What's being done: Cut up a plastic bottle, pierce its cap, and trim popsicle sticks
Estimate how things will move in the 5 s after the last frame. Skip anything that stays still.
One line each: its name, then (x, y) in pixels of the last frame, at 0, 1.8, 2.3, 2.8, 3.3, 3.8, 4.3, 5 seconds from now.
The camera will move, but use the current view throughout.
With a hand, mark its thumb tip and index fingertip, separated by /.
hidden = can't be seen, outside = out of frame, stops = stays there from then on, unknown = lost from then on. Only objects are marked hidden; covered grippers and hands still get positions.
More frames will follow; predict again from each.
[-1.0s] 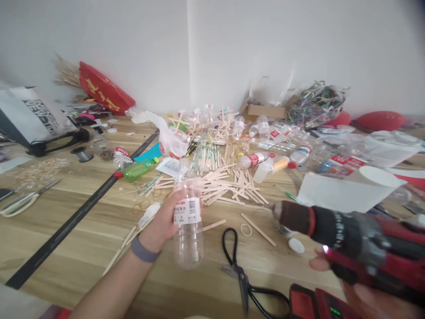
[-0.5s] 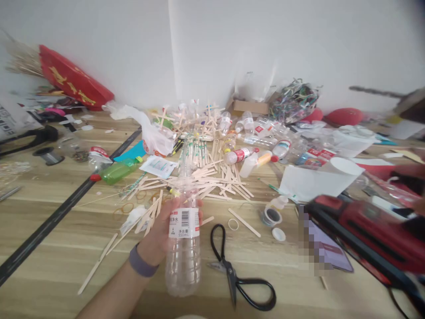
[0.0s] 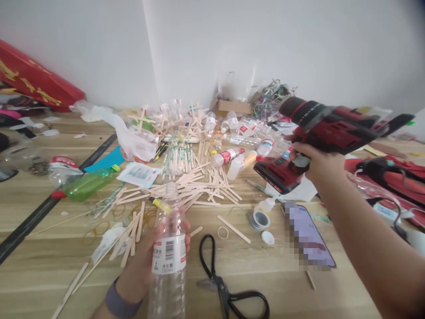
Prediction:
clear plastic bottle with red and white label: (169, 255) (181, 258) (178, 255) (171, 234) (175, 216) (186, 218) (190, 232) (177, 220)
red and black cordless drill: (315, 146) (273, 167) stops
large black scissors: (220, 286) (220, 286) (220, 286) (220, 286) (220, 283) (234, 276) (219, 284) (220, 274)
left hand: (165, 227)/(181, 214) (176, 229)/(189, 222) (171, 223)/(186, 219) (161, 210)/(178, 208) (160, 196)/(181, 194) (171, 195)/(188, 200) (182, 217)/(199, 219) (173, 208)/(188, 213)

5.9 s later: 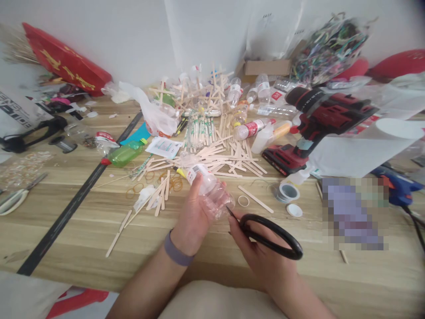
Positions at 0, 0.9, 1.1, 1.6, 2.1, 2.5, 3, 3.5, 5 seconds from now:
clear plastic bottle with red and white label: (204, 183) (199, 178) (196, 175) (193, 176) stops
large black scissors: (241, 224) (239, 216) (245, 223) (238, 215) (232, 216) (232, 213) (228, 212) (229, 210) (232, 219)
left hand: (200, 172)/(210, 175) (211, 174)/(208, 176) (208, 171)/(204, 172) (207, 172)/(201, 172) stops
right hand: (236, 217)/(232, 222) (234, 213)/(235, 222) (229, 203)/(234, 217) (225, 201)/(231, 214) (223, 204)/(232, 215) (222, 202)/(229, 213) (220, 203)/(224, 211) (219, 202)/(224, 210) (219, 196)/(224, 212)

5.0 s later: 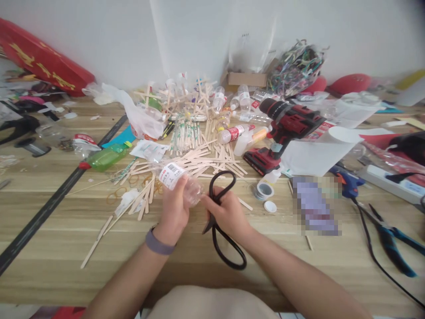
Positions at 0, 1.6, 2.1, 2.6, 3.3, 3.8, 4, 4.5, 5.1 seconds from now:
clear plastic bottle with red and white label: (174, 176) (173, 177) (174, 178) (173, 178) (165, 178) (164, 177) (166, 177) (169, 177) (176, 175)
large black scissors: (213, 216) (218, 218) (222, 211) (219, 218) (225, 224) (221, 224) (222, 219) (222, 213) (226, 229)
left hand: (190, 173)/(182, 174) (188, 174)/(180, 173) (189, 175)/(182, 174) (191, 176)/(180, 174) (189, 184)/(173, 176) (190, 183)/(172, 175) (192, 183)/(173, 175) (192, 183)/(175, 175) (192, 178)/(186, 175)
right hand: (202, 196)/(206, 211) (203, 196)/(209, 214) (205, 202)/(213, 211) (208, 210)/(215, 211) (212, 213)/(214, 219) (212, 213)/(209, 216) (213, 211)/(212, 217) (211, 211)/(212, 219) (208, 201)/(215, 218)

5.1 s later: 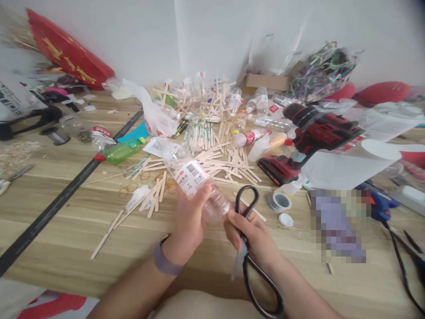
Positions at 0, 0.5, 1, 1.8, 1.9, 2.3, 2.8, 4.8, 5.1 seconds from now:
clear plastic bottle with red and white label: (193, 178) (197, 176) (195, 176) (184, 177) (186, 177) (186, 179) (187, 172) stops
large black scissors: (244, 243) (237, 237) (227, 231) (230, 212) (230, 222) (224, 211) (234, 231) (237, 224) (230, 223)
left hand: (210, 183)/(201, 178) (216, 180)/(211, 176) (211, 176)/(209, 178) (212, 179)/(192, 174) (211, 179)/(194, 175) (213, 182)/(195, 180) (214, 184)/(194, 171) (206, 179)/(195, 172) unknown
right hand: (226, 209)/(230, 228) (223, 209)/(224, 222) (223, 224)/(215, 234) (218, 200)/(224, 220) (218, 198)/(219, 222) (220, 210)/(233, 214) (223, 201)/(221, 223) (221, 197)/(217, 213) (220, 196)/(216, 216)

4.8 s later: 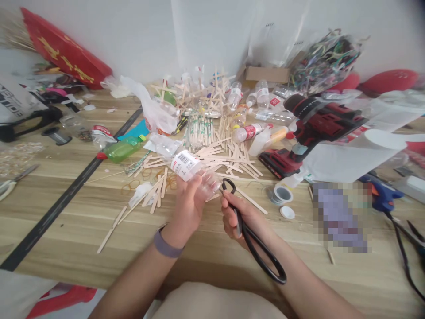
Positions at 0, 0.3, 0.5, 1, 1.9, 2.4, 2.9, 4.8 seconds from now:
clear plastic bottle with red and white label: (186, 166) (187, 169) (188, 171) (189, 173) (188, 173) (186, 171) hidden (207, 177)
large black scissors: (238, 216) (231, 216) (233, 204) (235, 210) (229, 198) (227, 197) (237, 214) (231, 224)
right hand: (221, 190)/(218, 207) (221, 189)/(217, 209) (220, 194)/(223, 210) (223, 189)/(221, 208) (228, 193)/(227, 204) (225, 195)/(226, 208) (224, 190)/(219, 210) (295, 128)/(292, 134)

